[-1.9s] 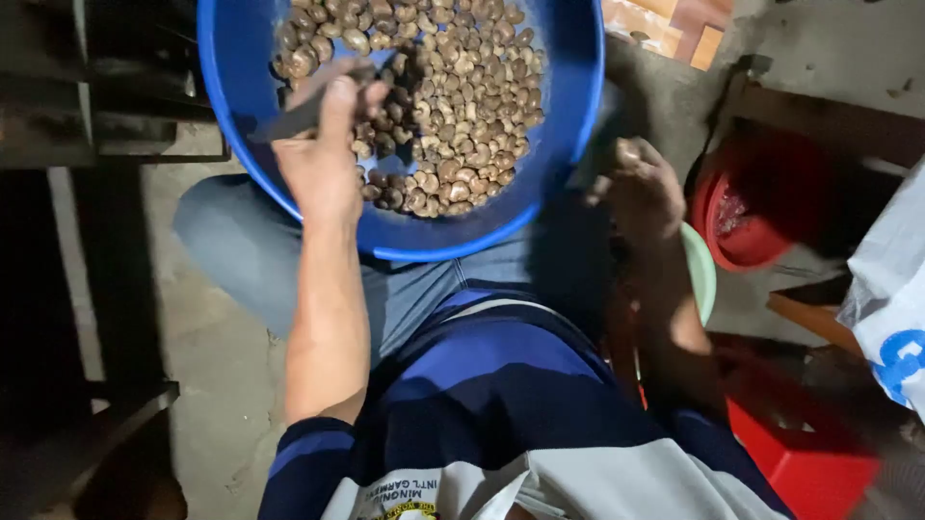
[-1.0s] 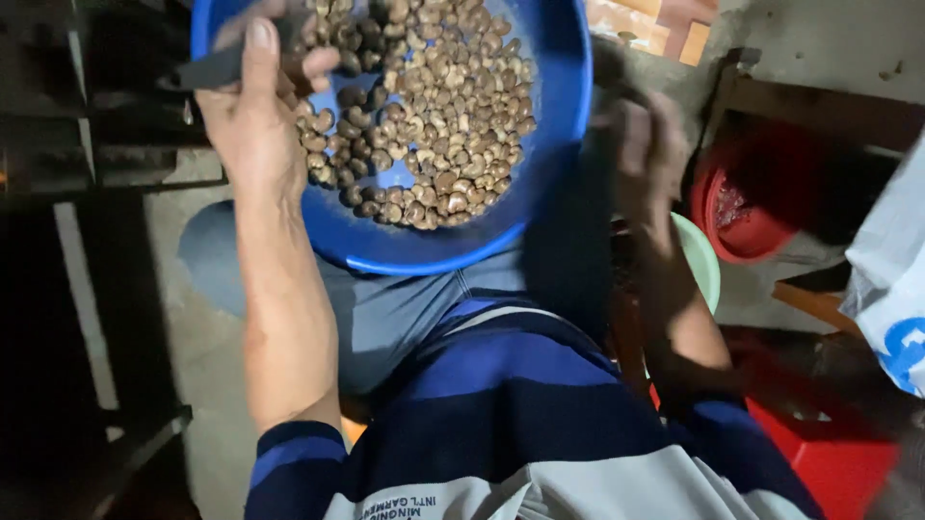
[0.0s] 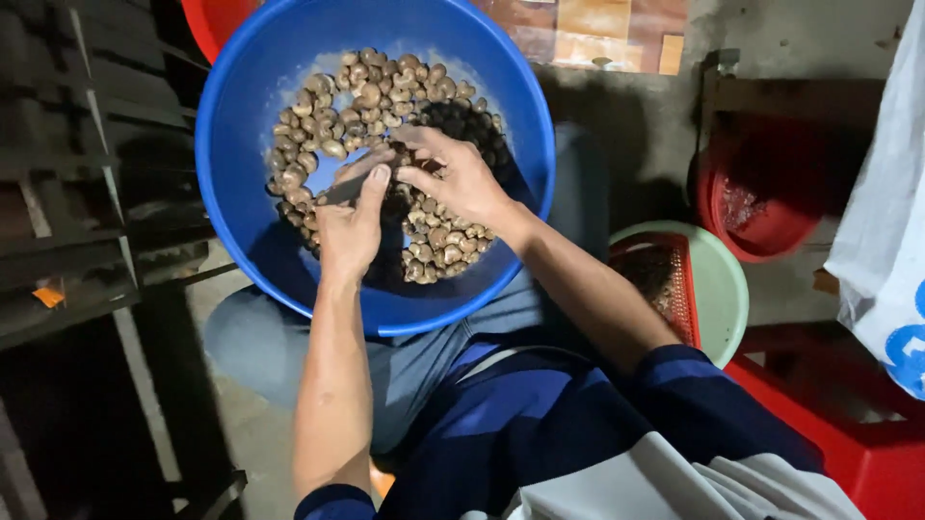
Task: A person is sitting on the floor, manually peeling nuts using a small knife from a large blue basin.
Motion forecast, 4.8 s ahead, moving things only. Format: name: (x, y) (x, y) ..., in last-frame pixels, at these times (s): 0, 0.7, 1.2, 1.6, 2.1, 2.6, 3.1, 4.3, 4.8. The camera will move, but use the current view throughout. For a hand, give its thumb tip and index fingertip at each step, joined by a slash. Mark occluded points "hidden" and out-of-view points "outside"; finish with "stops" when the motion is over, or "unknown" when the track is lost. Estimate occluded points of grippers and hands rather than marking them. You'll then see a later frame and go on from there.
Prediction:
right hand: (398, 171)/(396, 128) (403, 181)/(394, 146) (402, 175)/(398, 140) (401, 183)/(399, 138) (408, 178)/(399, 143) stops

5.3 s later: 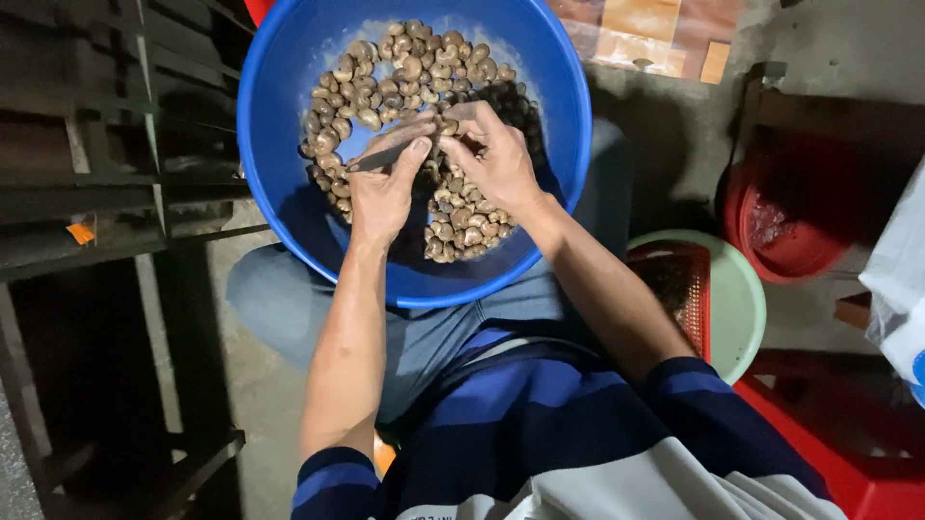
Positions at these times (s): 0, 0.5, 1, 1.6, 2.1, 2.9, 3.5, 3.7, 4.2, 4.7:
small dark knife: (384, 156) (380, 156) (381, 160) (389, 161) (353, 142) (319, 147) (306, 144) (315, 139) (364, 141) (378, 146)
cashew nut: (448, 127) (447, 125) (451, 128) (452, 130) (516, 122) hidden hidden hidden hidden hidden
left hand: (420, 141)/(430, 128) (422, 140)/(424, 127) (426, 142)/(429, 130) (433, 149)/(437, 136) (386, 126)/(384, 109) (349, 129)/(348, 109) (335, 124)/(343, 111) (348, 124)/(349, 107) (401, 134)/(404, 113) (412, 139)/(417, 123)
right hand: (447, 140)/(451, 114) (443, 137)/(455, 116) (446, 139)/(453, 116) (448, 146)/(457, 120) (513, 140)/(525, 110) (652, 289)/(667, 292) (446, 144)/(436, 118) (428, 147)/(427, 114) (444, 132)/(436, 108) (444, 143)/(439, 97)

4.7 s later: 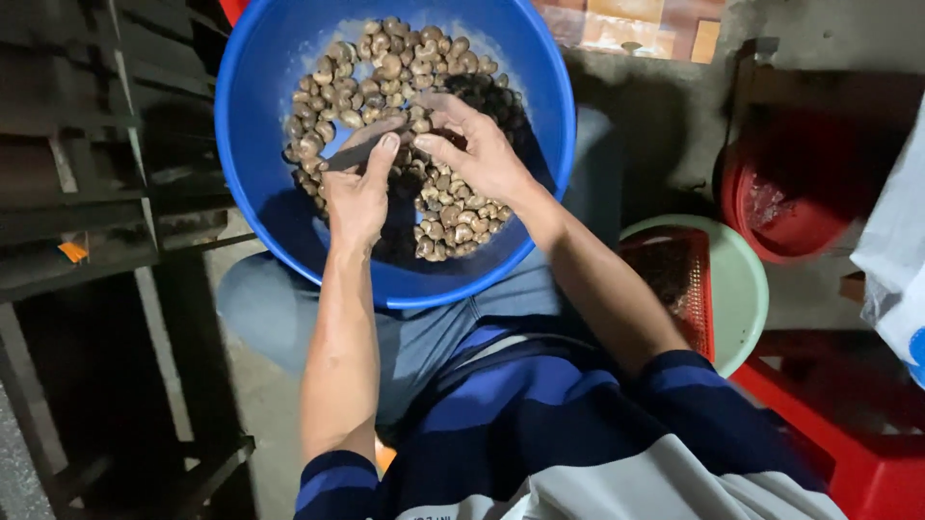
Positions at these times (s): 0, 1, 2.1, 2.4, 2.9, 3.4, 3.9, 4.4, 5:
small dark knife: (358, 153) (365, 156) (375, 156) (367, 156) (365, 151) (367, 158) (380, 154) stops
left hand: (391, 144)/(396, 127) (400, 147)/(407, 132) (410, 147)/(411, 136) (401, 147)/(405, 136) (403, 134)/(397, 124) (415, 136)/(408, 128) (415, 144)/(418, 132) stops
right hand: (425, 145)/(417, 99) (425, 149)/(417, 106) (430, 151)/(423, 112) (420, 151)/(425, 115) (426, 150)/(427, 114) (426, 158)/(433, 134) (432, 150)/(432, 121) (431, 151)/(435, 125) (433, 147)/(434, 112)

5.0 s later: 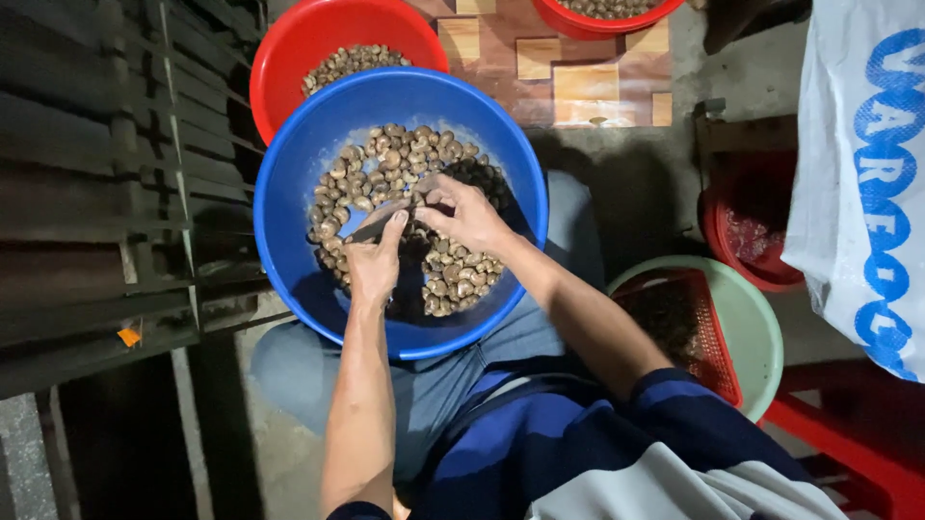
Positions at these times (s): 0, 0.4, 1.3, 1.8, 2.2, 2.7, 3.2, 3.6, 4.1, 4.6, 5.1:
small dark knife: (374, 228) (375, 231) (371, 230) (369, 230) (377, 232) (377, 230) (362, 227) (322, 231) (272, 250) (287, 244) (319, 234)
left hand: (403, 219)/(404, 211) (403, 216)/(405, 209) (403, 219)/(407, 209) (399, 215)/(402, 204) (406, 219)/(409, 207) (405, 214)/(407, 203) (388, 206)/(392, 196) (338, 209)/(345, 194) (289, 225)/(291, 208) (318, 221)/(322, 216) (344, 219)/(360, 216)
right hand: (419, 217)/(418, 189) (422, 214)/(418, 185) (418, 217)/(413, 187) (419, 216)/(423, 190) (422, 219)/(426, 187) (423, 212)/(426, 182) (430, 208)/(436, 181) (611, 215)/(633, 190) (653, 287)/(664, 274) (452, 193)/(444, 184) (429, 202)/(415, 174)

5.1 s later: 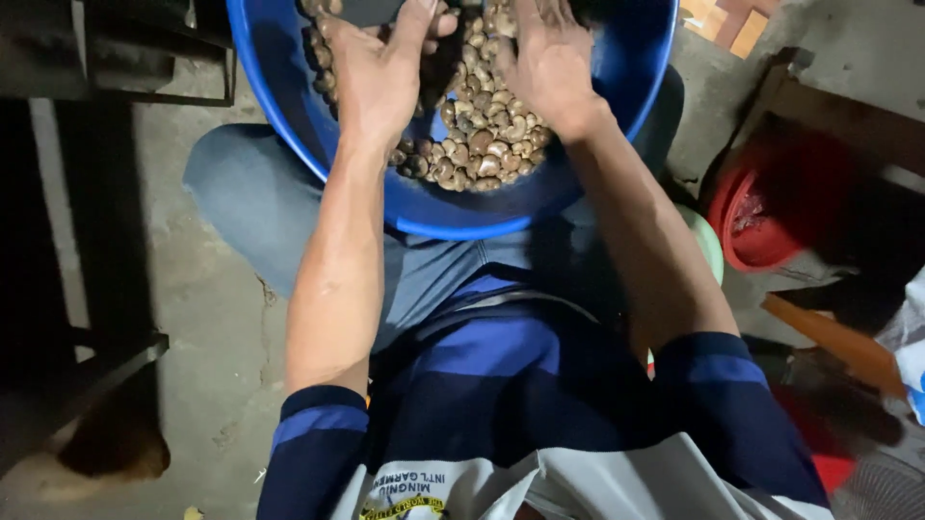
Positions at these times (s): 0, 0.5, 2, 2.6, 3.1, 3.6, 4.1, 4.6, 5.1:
small dark knife: (371, 9) (429, 37) (439, 42) (432, 37) (430, 35) (427, 33) (435, 35) stops
cashew nut: hidden (498, 34) (497, 42) (493, 33) (495, 28) (497, 25) (507, 18) stops
left hand: (423, 0)/(441, 9) (474, 43)/(484, 23) (481, 52)/(490, 33) (479, 40)/(486, 22) (480, 35)/(488, 19) (478, 31)/(486, 11) (488, 38)/(492, 16) stops
right hand: (507, 34)/outside (494, 51)/(510, 7) (496, 65)/(511, 3) (491, 59)/outside (496, 47)/(504, 8) (499, 47)/(500, 9) (497, 52)/(518, 1) (498, 45)/outside (502, 44)/outside

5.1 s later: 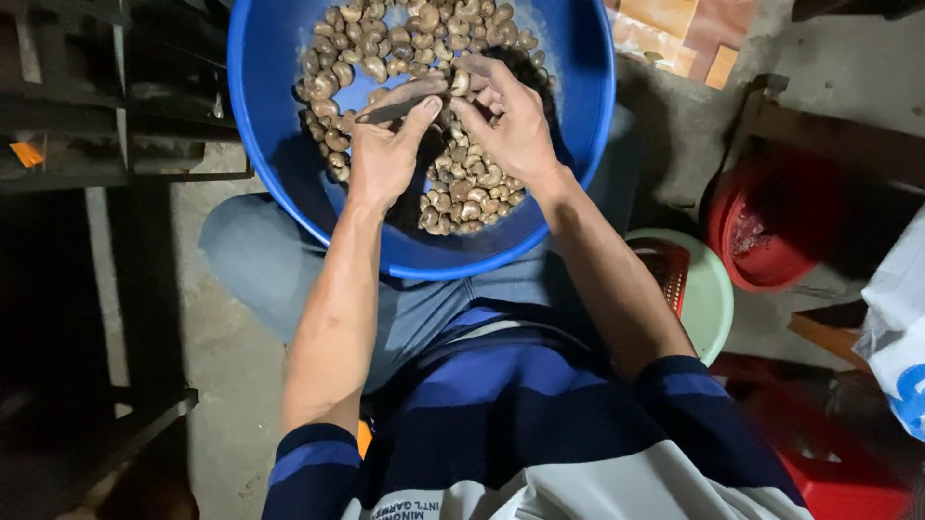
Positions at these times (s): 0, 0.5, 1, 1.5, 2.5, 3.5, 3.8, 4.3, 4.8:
small dark knife: (395, 108) (390, 110) (394, 113) (396, 116) (393, 113) (296, 99) (321, 96) (329, 102) (352, 98)
left hand: (435, 107)/(440, 90) (435, 102)/(439, 83) (438, 109)/(442, 89) (441, 112)/(445, 94) (434, 108)/(438, 90) (335, 70)/(332, 49) (358, 74)/(360, 47) (362, 87)/(367, 61) (384, 87)/(388, 60)
right hand: (456, 108)/(463, 61) (452, 107)/(467, 69) (458, 111)/(460, 64) (456, 116)/(462, 72) (448, 116)/(466, 87) (629, 273)/(640, 248) (665, 217)/(676, 213) (474, 80)/(466, 63) (478, 69)/(483, 39)

